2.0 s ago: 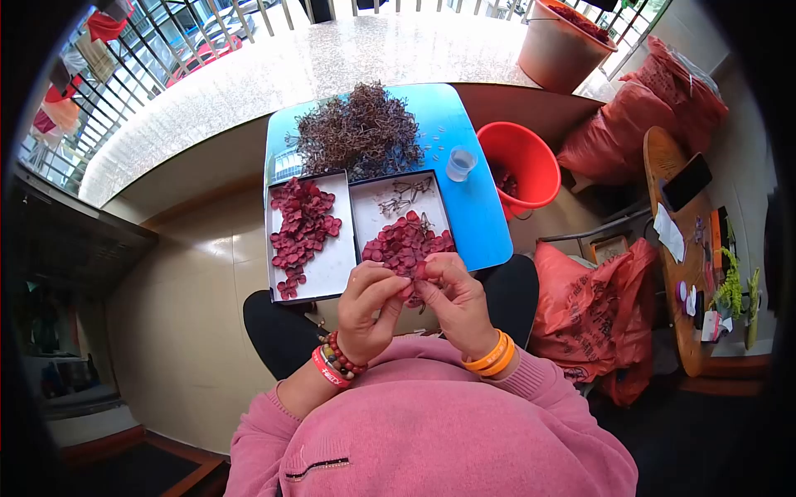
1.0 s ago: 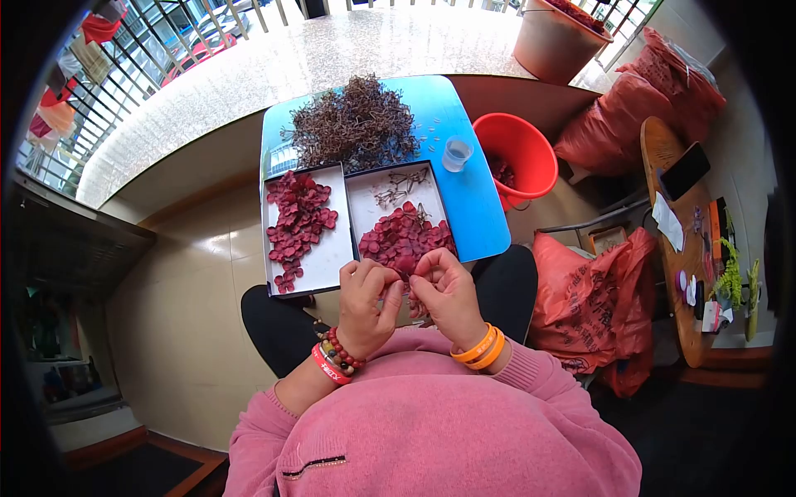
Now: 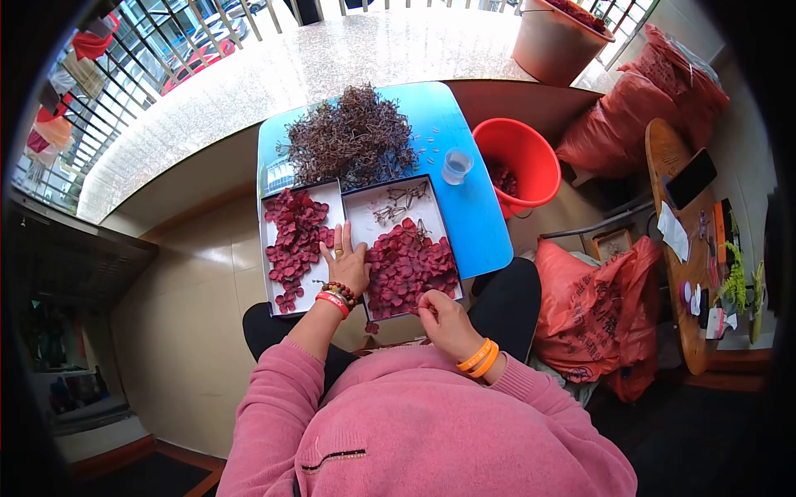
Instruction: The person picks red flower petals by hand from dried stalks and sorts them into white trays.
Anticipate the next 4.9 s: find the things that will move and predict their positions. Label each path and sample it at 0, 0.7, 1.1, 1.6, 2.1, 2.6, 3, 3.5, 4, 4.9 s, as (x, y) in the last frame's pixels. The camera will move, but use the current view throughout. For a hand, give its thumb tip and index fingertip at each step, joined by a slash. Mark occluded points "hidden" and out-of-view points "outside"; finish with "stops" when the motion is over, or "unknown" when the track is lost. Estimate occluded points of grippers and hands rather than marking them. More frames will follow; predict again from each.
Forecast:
red flower petal: hidden (369, 255) (392, 266) (410, 281) (415, 279) hidden hidden hidden hidden hidden
left hand: (366, 265)/(363, 251) (368, 258)/(365, 251) (386, 273)/(388, 267) (404, 288)/(408, 284) (402, 288)/(408, 280) (406, 294)/(414, 283) (410, 297)/(406, 297) (413, 301)/(412, 297) (412, 293)/(412, 293) (413, 323)/(419, 326)

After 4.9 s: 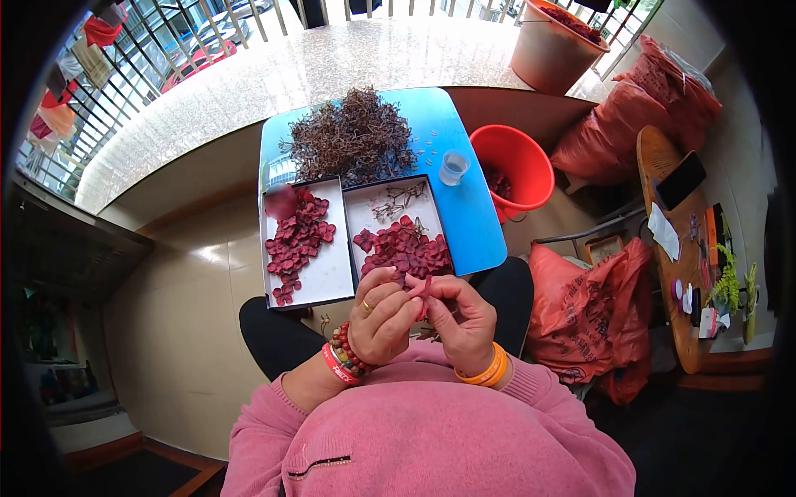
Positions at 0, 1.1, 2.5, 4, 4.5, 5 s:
brown sprig with red petals: (424, 298) (425, 297) (418, 305) (419, 302) (414, 314) (412, 311)
left hand: (414, 303)/(421, 303) (412, 308)/(421, 300) (404, 302)/(405, 293) (409, 305)/(411, 304) (402, 310)/(408, 304) (397, 308)/(407, 302)
right hand: (426, 303)/(426, 293) (428, 295)/(425, 284) (420, 306)/(422, 296) (417, 290)/(413, 297) (410, 296)/(406, 301) (409, 299)/(406, 304)

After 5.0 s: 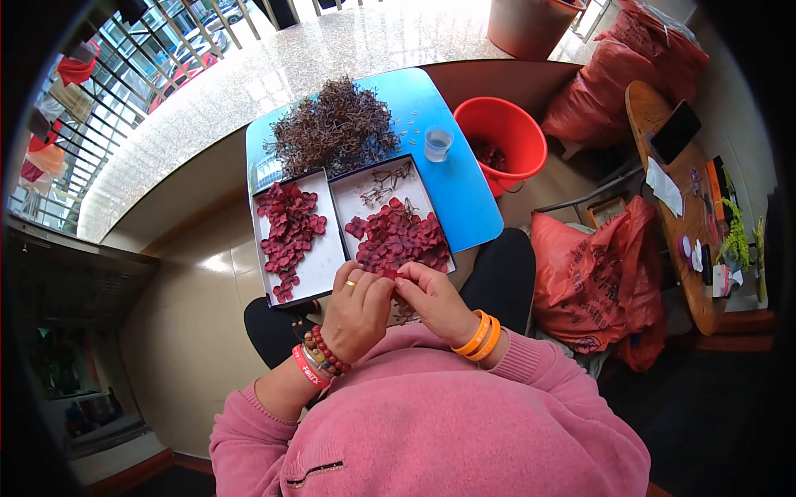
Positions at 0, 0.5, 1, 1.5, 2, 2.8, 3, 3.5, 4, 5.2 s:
left hand: (382, 291)/(390, 283) (386, 295)/(388, 287) (388, 295)/(388, 286) (386, 291)/(393, 285) (395, 296)/(387, 292) (385, 296)/(391, 292) (386, 300)/(389, 289) (374, 299)/(375, 292) (370, 285)/(373, 288) (377, 283)/(386, 290)
right hand: (395, 280)/(392, 286) (400, 282)/(399, 286) (402, 281)/(400, 286) (400, 280)/(395, 284) (404, 278)/(399, 282) (398, 287)/(396, 291) (399, 285)/(394, 287) (392, 288)/(389, 292) (406, 291)/(406, 261) (399, 289)/(397, 277)

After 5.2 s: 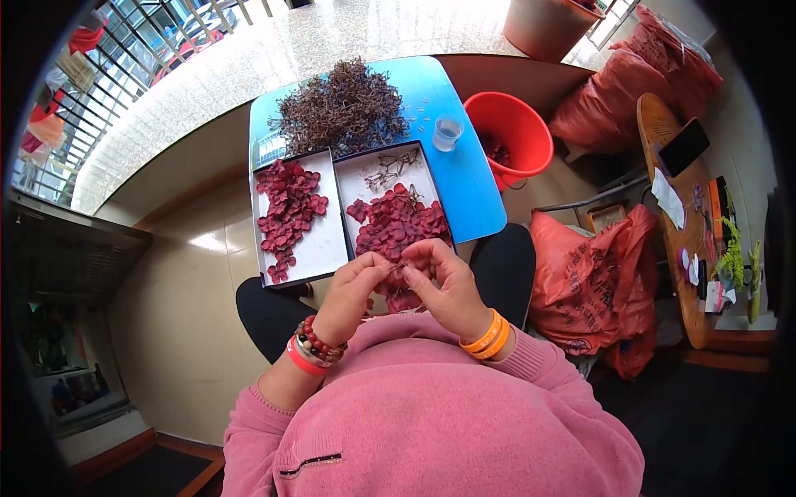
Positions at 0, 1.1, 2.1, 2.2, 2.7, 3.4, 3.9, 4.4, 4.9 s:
brown sprig with red petals: (397, 285) (388, 283) (388, 290) (389, 291) (396, 291) (424, 277) (412, 262) (397, 264) (394, 271)
red flower petal: hidden hidden hidden hidden hidden hidden (389, 231) (381, 238) (375, 249)
left hand: (383, 267)/(391, 275) (361, 244)/(363, 242) (380, 272)/(380, 274) (383, 272)/(382, 272) (389, 275)/(386, 273) (397, 232)/(384, 232) (388, 228)/(386, 227) (383, 247)/(377, 249) (377, 258)/(376, 258)
right hand: (406, 274)/(405, 262) (402, 281)/(405, 271) (392, 284)/(394, 269) (391, 286)/(391, 278) (395, 280)/(394, 282) (427, 273)/(424, 273) (415, 256)/(420, 260) (401, 262)/(402, 259) (399, 262)/(401, 261)

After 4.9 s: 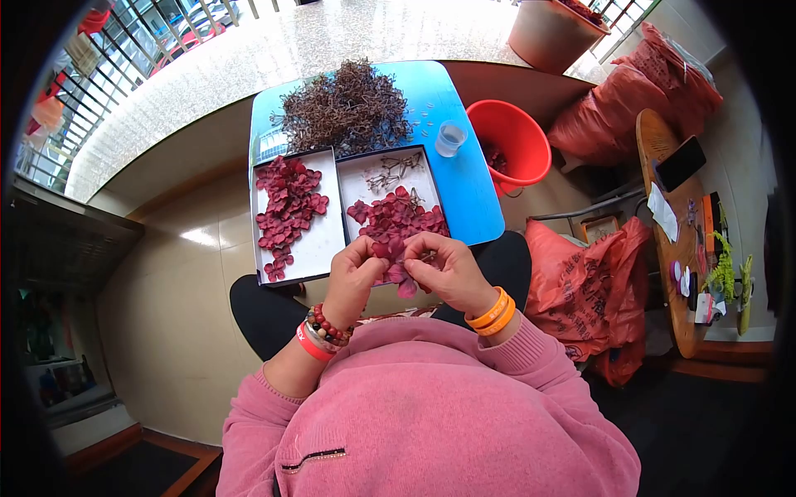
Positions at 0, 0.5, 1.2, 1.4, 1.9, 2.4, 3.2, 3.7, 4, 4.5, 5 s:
brown sprig with red petals: (402, 273) (403, 274) (409, 291) (401, 280) (400, 274) (397, 271) (402, 270) (405, 283) (414, 307) (404, 297) (406, 290)
left hand: (384, 260)/(382, 260) (389, 253)/(394, 254) (386, 259)/(381, 260) (391, 262)/(392, 267) (391, 260)/(396, 262) (388, 258)/(395, 260) (393, 262)/(395, 263) (405, 292)/(405, 284) (399, 313)/(409, 307) (392, 297)/(401, 288) (400, 295)/(403, 289)
right hand: (407, 265)/(409, 264) (409, 265)/(412, 262) (410, 282)/(410, 278) (406, 275)/(407, 272) (410, 270)/(411, 266) (408, 274)/(408, 265) (410, 272)/(410, 263) (410, 289)/(414, 278) (414, 304)/(429, 301) (412, 288)/(413, 285) (409, 287)/(413, 280)

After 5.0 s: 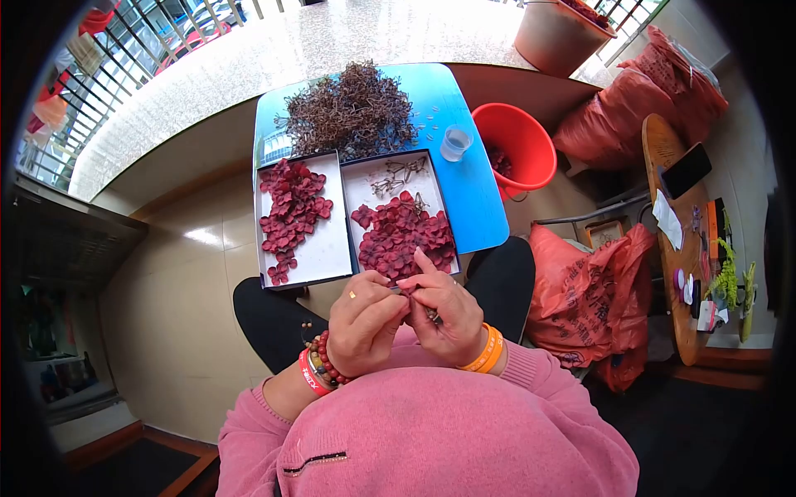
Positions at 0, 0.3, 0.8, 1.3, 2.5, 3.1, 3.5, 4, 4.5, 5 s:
brown sprig with red petals: (409, 301) (410, 293) (410, 284) (410, 285) (423, 274) (416, 281) (415, 283) (414, 275) (409, 283) (409, 274)
left hand: (403, 305)/(406, 301) (397, 305)/(395, 285) (398, 303)/(401, 285) (399, 292)/(402, 284) (417, 311)/(415, 269) (397, 284)/(400, 268) (404, 277)/(404, 279) (409, 276)/(409, 276) (405, 283)/(401, 283) (394, 280)/(397, 277)
right hand: (412, 297)/(416, 292) (412, 296)/(416, 287) (411, 289)/(417, 277) (413, 291)/(417, 278) (418, 283)/(425, 271) (422, 273)/(425, 267) (419, 278)/(422, 272) (417, 275)/(423, 261) (410, 281)/(413, 261) (404, 280)/(401, 282)

